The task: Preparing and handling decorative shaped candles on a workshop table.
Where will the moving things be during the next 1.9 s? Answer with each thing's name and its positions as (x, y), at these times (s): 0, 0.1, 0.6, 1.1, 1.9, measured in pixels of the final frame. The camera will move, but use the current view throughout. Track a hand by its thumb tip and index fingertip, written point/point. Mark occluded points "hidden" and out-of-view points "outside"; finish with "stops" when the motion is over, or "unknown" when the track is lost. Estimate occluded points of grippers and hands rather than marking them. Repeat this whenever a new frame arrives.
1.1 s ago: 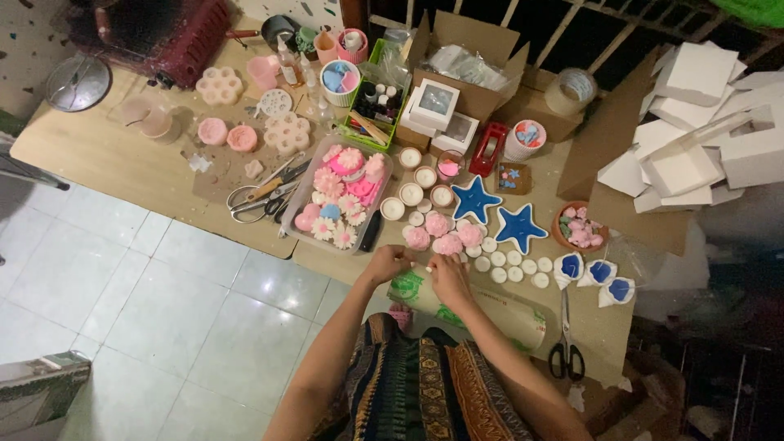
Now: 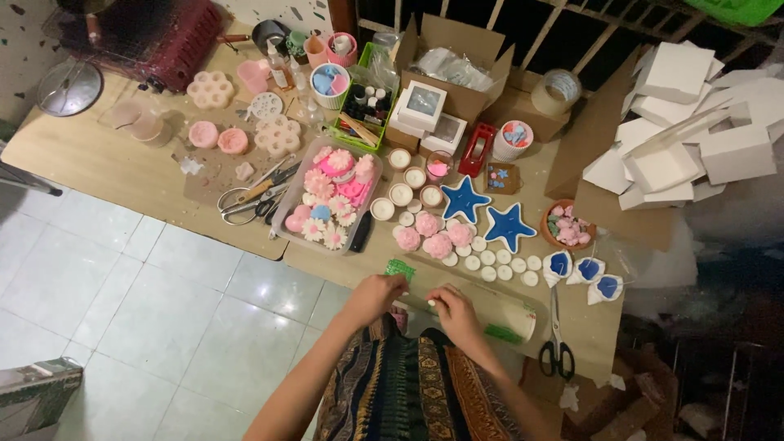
roll of plastic wrap with green print: (463, 303) (464, 302) (463, 307) (454, 283) (439, 273)
left hand: (402, 290)/(403, 288) (404, 290)/(403, 289) (406, 281)/(407, 277) (438, 262)/(441, 258) (439, 266)/(444, 257)
right hand: (436, 301)/(431, 297) (444, 298)/(441, 292) (527, 299)/(520, 302) (403, 213)/(402, 202) (346, 210)/(338, 189)

